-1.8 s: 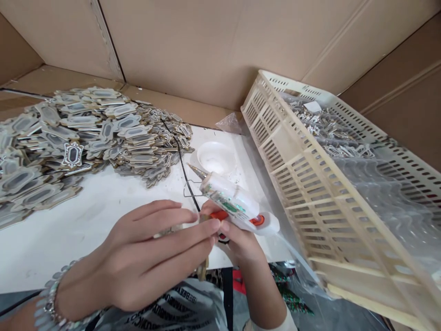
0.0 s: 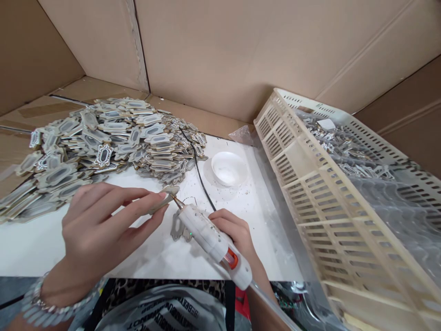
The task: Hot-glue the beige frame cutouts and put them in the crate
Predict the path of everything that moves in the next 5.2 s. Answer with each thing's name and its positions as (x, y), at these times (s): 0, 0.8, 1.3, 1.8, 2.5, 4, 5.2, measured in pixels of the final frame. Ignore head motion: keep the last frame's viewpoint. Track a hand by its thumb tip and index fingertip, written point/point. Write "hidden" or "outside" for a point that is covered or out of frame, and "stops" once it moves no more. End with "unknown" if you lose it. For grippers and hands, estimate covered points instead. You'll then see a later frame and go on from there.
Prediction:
white hot glue gun: (212, 241) (214, 232) (229, 220) (230, 218) (229, 216) (206, 238) (228, 222)
beige frame cutout: (163, 198) (164, 197) (122, 189) (81, 182) (81, 182) hidden hidden
beige frame cutout: (177, 226) (177, 226) (177, 226) (177, 226) (176, 228) (161, 199) (177, 221)
right hand: (208, 233)/(200, 239) (211, 230)/(207, 236) (216, 218)/(221, 229) (217, 218)/(217, 224) (219, 218)/(219, 226) (206, 234)/(201, 240) (208, 230)/(210, 224)

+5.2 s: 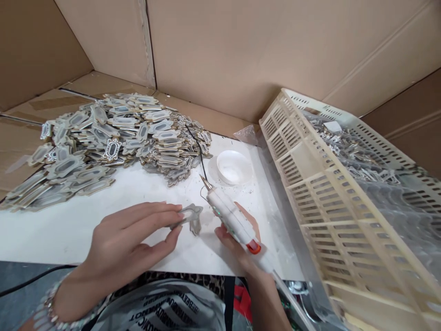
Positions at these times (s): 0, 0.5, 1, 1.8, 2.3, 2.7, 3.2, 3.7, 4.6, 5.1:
white hot glue gun: (233, 219) (250, 216) (251, 217) (244, 215) (215, 238) (209, 239) (208, 238) (208, 237) (219, 229) (223, 223)
beige frame cutout: (186, 215) (211, 234) (229, 240) (174, 204) (162, 197) (165, 199) (165, 199) (166, 197) (159, 203) hidden
left hand: (176, 222)/(181, 220) (209, 251)/(200, 229) (221, 250)/(234, 254) (174, 208)/(172, 196) (156, 199)/(161, 194) (159, 201)/(163, 201) (156, 202)/(163, 200) (158, 203)/(163, 202) (157, 209)/(158, 206) unknown
right hand: (213, 225)/(215, 220) (221, 237)/(212, 220) (234, 244)/(219, 234) (218, 227)/(219, 226) (211, 231)/(208, 236) (208, 233)/(206, 236) (208, 233)/(206, 237) (207, 231)/(207, 238) (218, 227)/(214, 230) (220, 222)/(218, 226)

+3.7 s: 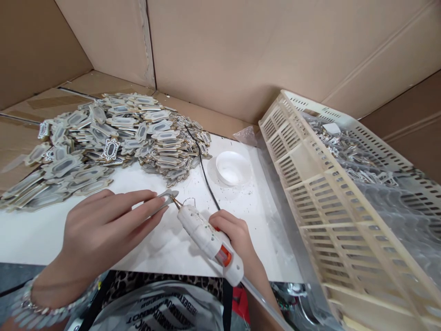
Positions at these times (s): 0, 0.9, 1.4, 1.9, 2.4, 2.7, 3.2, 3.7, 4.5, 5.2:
white hot glue gun: (207, 239) (218, 230) (222, 224) (222, 224) (224, 223) (232, 222) (236, 219) stops
beige frame cutout: (164, 199) (157, 204) hidden hidden hidden hidden hidden hidden hidden hidden
right hand: (206, 233)/(205, 239) (216, 228)/(213, 232) (219, 223)/(216, 228) (220, 224)/(216, 226) (220, 224)/(217, 227) (221, 219)/(226, 229) (222, 218)/(228, 230) (222, 218)/(227, 228) (221, 222)/(231, 230) (221, 222)/(227, 229)

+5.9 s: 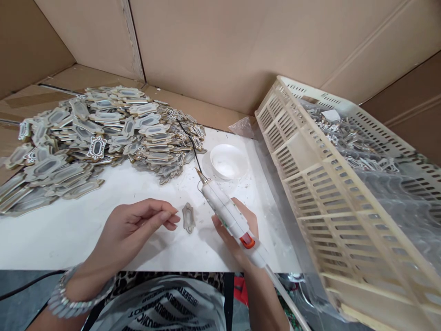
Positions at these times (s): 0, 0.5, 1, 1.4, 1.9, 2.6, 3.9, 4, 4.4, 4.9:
white hot glue gun: (229, 216) (228, 216) (228, 216) (230, 216) (251, 213) (252, 210) (208, 235) stops
beige frame cutout: (188, 218) (188, 218) (188, 218) (188, 218) (188, 218) (188, 218) (162, 189) stops
left hand: (170, 211)/(172, 216) (168, 217)/(171, 223) (159, 215)/(160, 230) (158, 212)/(157, 237) (196, 216)/(197, 222) (181, 195)/(176, 200) (149, 211)/(155, 208) (149, 212)/(155, 209) (148, 211)/(158, 203) (148, 211)/(154, 206)
right hand: (215, 219)/(218, 223) (213, 220)/(221, 226) (215, 220)/(222, 226) (212, 219)/(218, 224) (220, 221)/(223, 218) (222, 213)/(225, 216) (208, 226)/(203, 232) stops

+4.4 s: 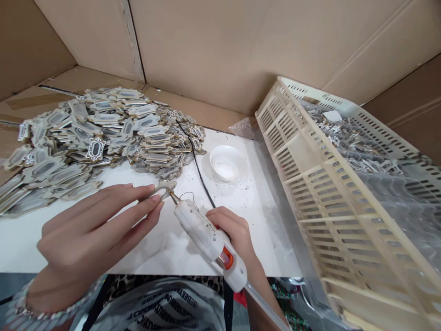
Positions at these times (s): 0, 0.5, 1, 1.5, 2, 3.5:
white hot glue gun: (206, 237) (208, 236) (237, 214) (251, 205) (248, 204) (204, 244)
beige frame cutout: (161, 191) (158, 190) (193, 228) (217, 241) (193, 256) (151, 203)
left hand: (145, 214)/(156, 206) (145, 213)/(152, 209) (185, 232)/(170, 226) (190, 235)/(218, 238) (183, 243)/(208, 239) (146, 210)/(156, 209)
right hand: (205, 230)/(201, 237) (205, 229)/(202, 236) (206, 234)/(205, 218) (231, 234)/(216, 223) (225, 222)/(215, 217) (202, 235)/(200, 243)

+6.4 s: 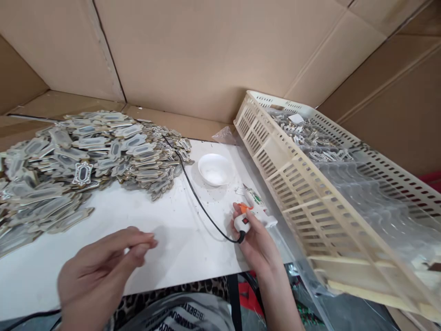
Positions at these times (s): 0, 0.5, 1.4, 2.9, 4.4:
white hot glue gun: (251, 211) (247, 216) (244, 218) stops
left hand: (150, 240)/(147, 235) (155, 256)/(152, 250) (118, 302)/(134, 314) (164, 260)/(180, 245) (170, 263)/(184, 243)
right hand: (240, 206)/(242, 206) (247, 238)/(243, 227) (249, 269)/(251, 250) (209, 267)/(191, 260) (190, 252)/(183, 254)

